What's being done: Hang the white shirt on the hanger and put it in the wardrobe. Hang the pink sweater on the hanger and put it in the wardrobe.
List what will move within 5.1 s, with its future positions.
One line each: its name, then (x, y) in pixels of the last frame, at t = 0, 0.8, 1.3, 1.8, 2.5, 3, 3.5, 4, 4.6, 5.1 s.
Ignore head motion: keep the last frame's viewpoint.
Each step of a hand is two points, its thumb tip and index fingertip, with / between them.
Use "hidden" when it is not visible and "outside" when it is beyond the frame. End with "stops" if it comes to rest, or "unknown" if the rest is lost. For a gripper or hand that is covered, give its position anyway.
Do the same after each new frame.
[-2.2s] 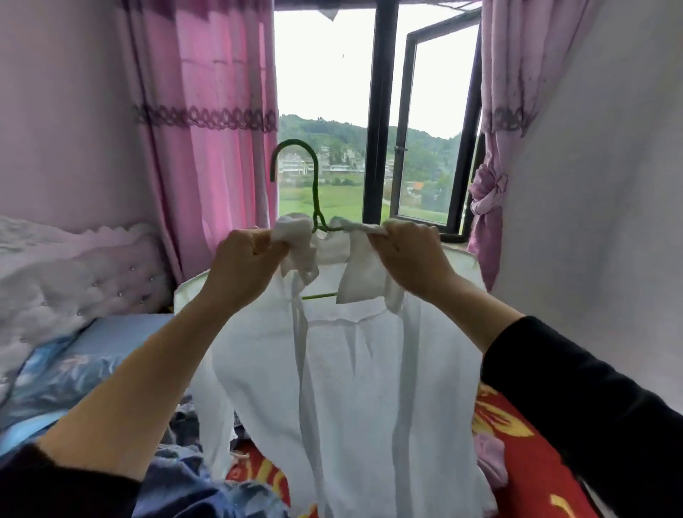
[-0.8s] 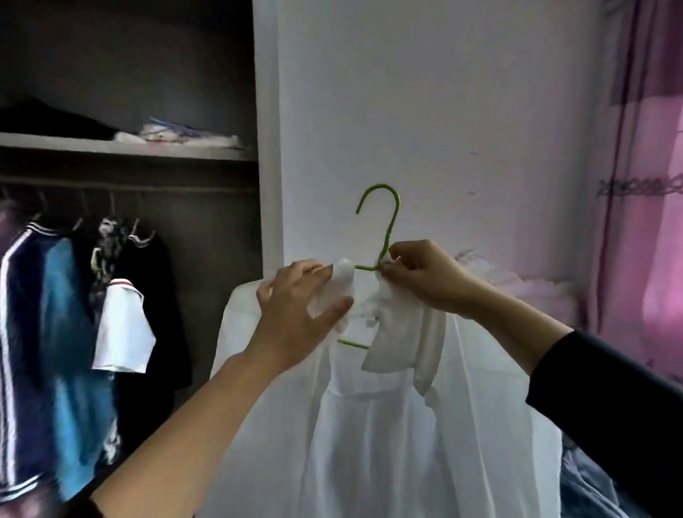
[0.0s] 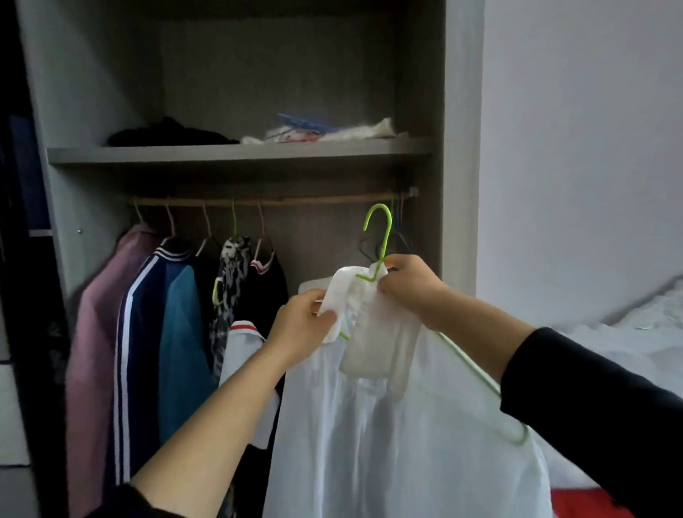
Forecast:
white shirt: (395, 417) (315, 281) (302, 293) (297, 291) (297, 291) (297, 291) (297, 291) (297, 291) hidden hidden
green hanger: (378, 280) (310, 218) (295, 228) (299, 263) (299, 263) (299, 263) (299, 263) (299, 263) hidden hidden
green hanger: hidden (364, 227) (364, 227) (364, 227) (360, 235) (338, 235) (336, 266) (370, 350) hidden hidden
left hand: (331, 312)/(340, 298) (283, 222)/(276, 201) (275, 210)/(277, 198) (310, 201)/(307, 200) (309, 206)/(305, 200) (310, 207)/(306, 197) (316, 217)/(309, 203) (369, 279)/(370, 261) outside unknown
right hand: (382, 280)/(370, 282) (310, 219)/(310, 222) (293, 236)/(294, 238) (359, 232)/(363, 226) (370, 225)/(378, 224) (342, 213)/(349, 216) (351, 245)/(347, 247) (393, 318)/(389, 322) unknown

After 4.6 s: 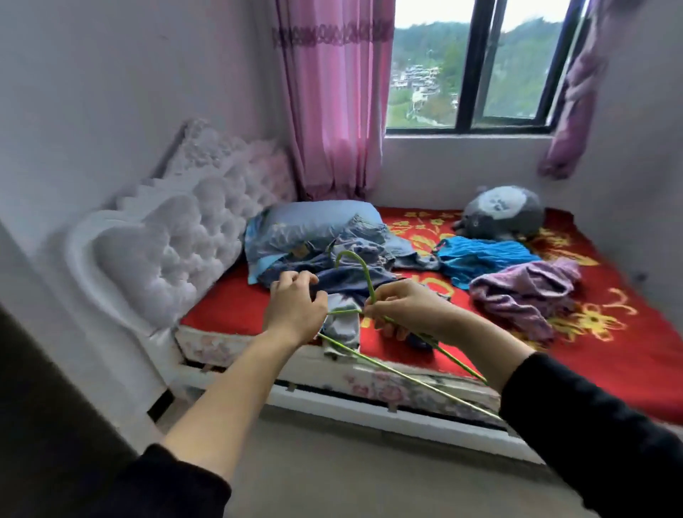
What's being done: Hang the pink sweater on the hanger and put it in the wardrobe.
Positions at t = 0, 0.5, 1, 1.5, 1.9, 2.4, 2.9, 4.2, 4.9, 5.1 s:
green hanger: (384, 336) (510, 305) (574, 291) (598, 291) (579, 310) (549, 299) (591, 226) (601, 162) (626, 123) (630, 124)
pink knitted sweater: (528, 290) (528, 290) (528, 290) (528, 290) (523, 284) (530, 274) (553, 253) (567, 215) (555, 237) (551, 237)
left hand: (318, 290)/(316, 279) (449, 277)/(444, 275) (512, 269)/(507, 269) (531, 276)/(521, 276) (522, 276)/(513, 272) (536, 274)/(535, 278) (545, 224)/(550, 224) (561, 157)/(567, 161) (558, 178)/(561, 180) (547, 175)/(549, 178)
right hand: (367, 311)/(367, 317) (501, 287)/(502, 285) (570, 271)/(576, 271) (589, 280)/(595, 281) (574, 298)/(576, 304) (552, 271)/(542, 287) (575, 223)/(580, 219) (590, 174)/(593, 174) (644, 103)/(629, 108) (649, 105)/(636, 109)

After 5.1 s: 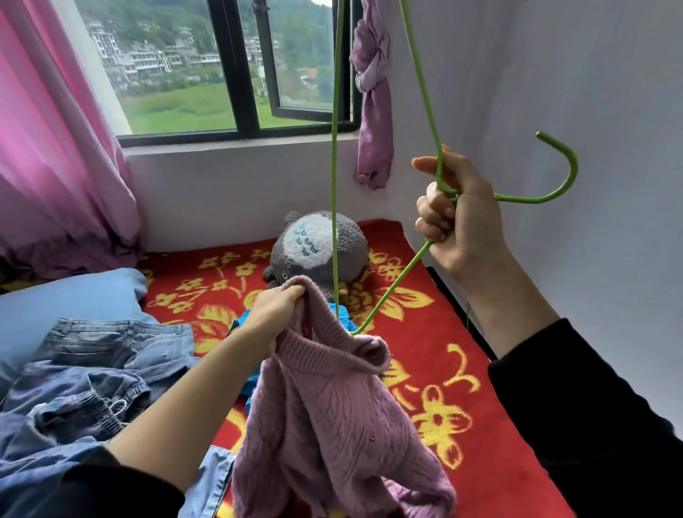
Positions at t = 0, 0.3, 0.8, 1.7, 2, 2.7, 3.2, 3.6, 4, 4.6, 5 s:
green hanger: (416, 192) (405, 201) (358, 291) (346, 254) (326, 200) hidden hidden hidden hidden hidden hidden
pink knitted sweater: (336, 417) (334, 423) (331, 407) (335, 388) (317, 374) hidden hidden hidden hidden hidden hidden
left hand: (305, 286)/(309, 291) (303, 282)/(306, 287) (248, 260)/(258, 274) (253, 281)/(246, 286) (181, 245)/(177, 273) unknown
right hand: (442, 153)/(415, 166) (421, 167)/(409, 183) (366, 284)/(376, 303) (326, 241)/(351, 252) (283, 188)/(327, 208) unknown

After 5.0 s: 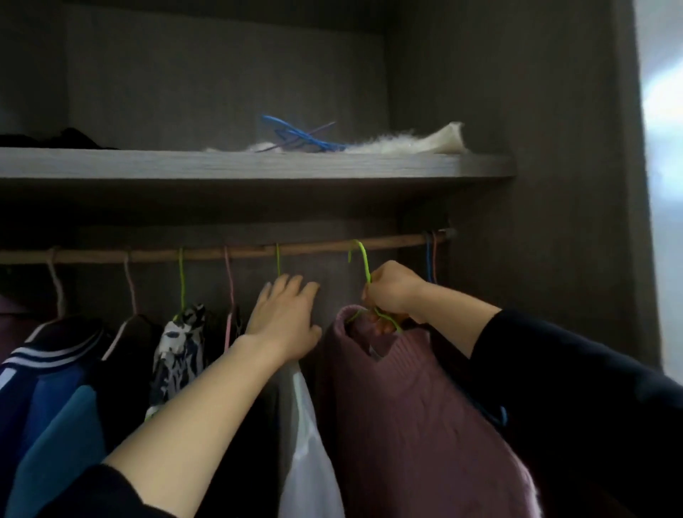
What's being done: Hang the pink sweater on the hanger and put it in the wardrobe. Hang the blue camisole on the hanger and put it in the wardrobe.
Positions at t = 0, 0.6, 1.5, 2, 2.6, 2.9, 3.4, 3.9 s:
green hanger: (371, 304) (332, 288) (334, 301) (334, 301) (334, 301) (334, 301) (334, 301) hidden
pink knitted sweater: (416, 427) (327, 351) (327, 369) (327, 369) (327, 369) (327, 369) (327, 369) hidden
blue hanger: (430, 280) (430, 280) (433, 293) (417, 302) (396, 327) (453, 402) hidden hidden
left hand: (320, 320)/(318, 275) (304, 268)/(301, 234) (310, 261)/(299, 244) (308, 265)/(298, 246) (310, 271)/(300, 244) (345, 296)/(326, 263) outside unknown
right hand: (365, 293)/(366, 298) (330, 285)/(327, 293) (432, 284)/(427, 277) (410, 280)/(411, 275) (379, 290)/(381, 303) (421, 339)/(420, 351) unknown

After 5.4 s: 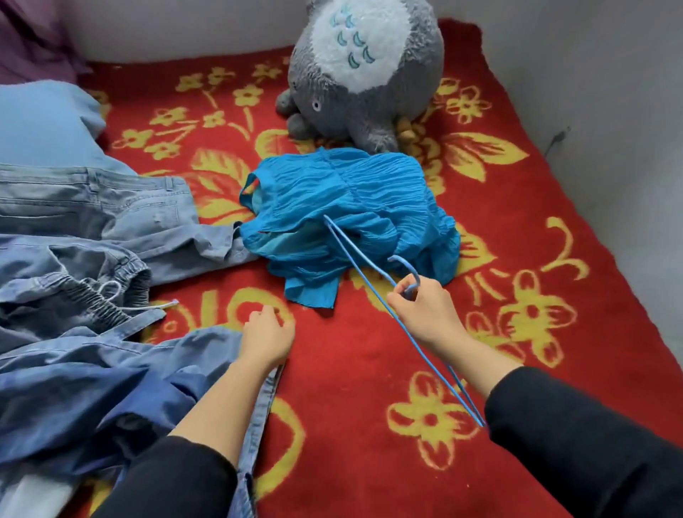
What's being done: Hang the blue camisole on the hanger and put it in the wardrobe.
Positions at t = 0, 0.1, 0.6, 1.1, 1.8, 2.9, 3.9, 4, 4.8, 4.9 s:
blue hanger: (400, 310) (391, 287) (376, 265) (367, 292) (447, 347) outside hidden hidden hidden hidden
blue camisole: (347, 219) (347, 219) (348, 217) (342, 216) (335, 276) (351, 433) outside (346, 496) (309, 421) (312, 421)
left hand: (287, 321)/(275, 315) (285, 300)/(272, 294) (266, 221)/(270, 229) (343, 280)/(327, 280) (279, 333)/(218, 335) unknown
right hand: (392, 296)/(397, 304) (387, 277)/(392, 285) (379, 244)/(383, 265) (343, 249)/(342, 277) (314, 218)/(351, 229) unknown

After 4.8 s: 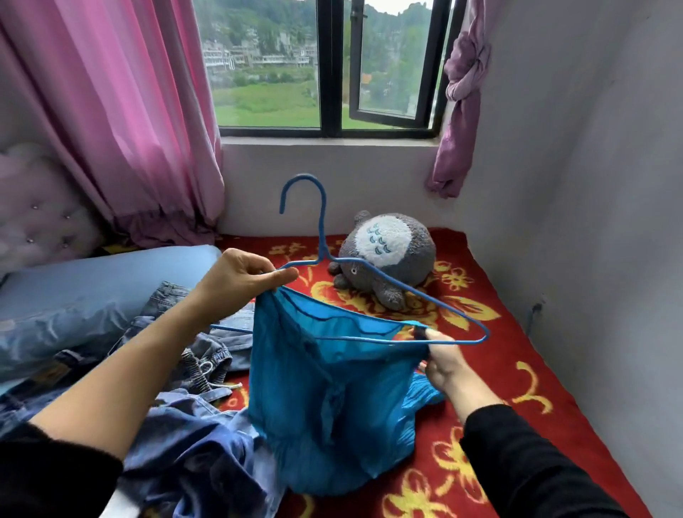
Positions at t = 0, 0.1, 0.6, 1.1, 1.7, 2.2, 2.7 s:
blue hanger: (323, 286) (313, 288) (316, 286) (318, 258) (210, 185) hidden hidden
blue camisole: (336, 390) (337, 390) (359, 382) (343, 372) (313, 436) hidden hidden
left hand: (299, 269)/(277, 292) (286, 278)/(264, 299) (287, 280)/(282, 280) (288, 257)/(282, 258) (129, 226)/(107, 235) unknown
right hand: (415, 333)/(410, 331) (429, 328)/(428, 326) (463, 330)/(460, 324) (417, 249)/(417, 262) (412, 168)/(426, 157) unknown

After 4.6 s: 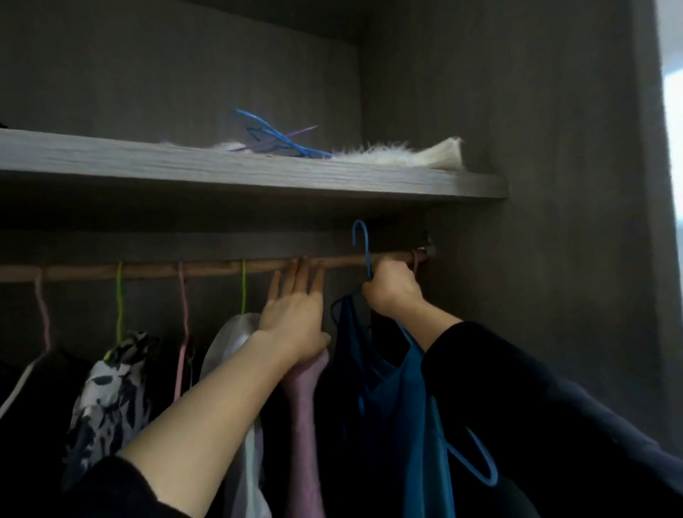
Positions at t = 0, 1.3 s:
blue hanger: (376, 304) (377, 344)
blue camisole: (395, 422) (395, 443)
pink hanger: (416, 272) (415, 311)
left hand: (331, 330)/(317, 255) (348, 308)/(318, 253)
right hand: (367, 281)/(369, 277) (397, 276)/(393, 288)

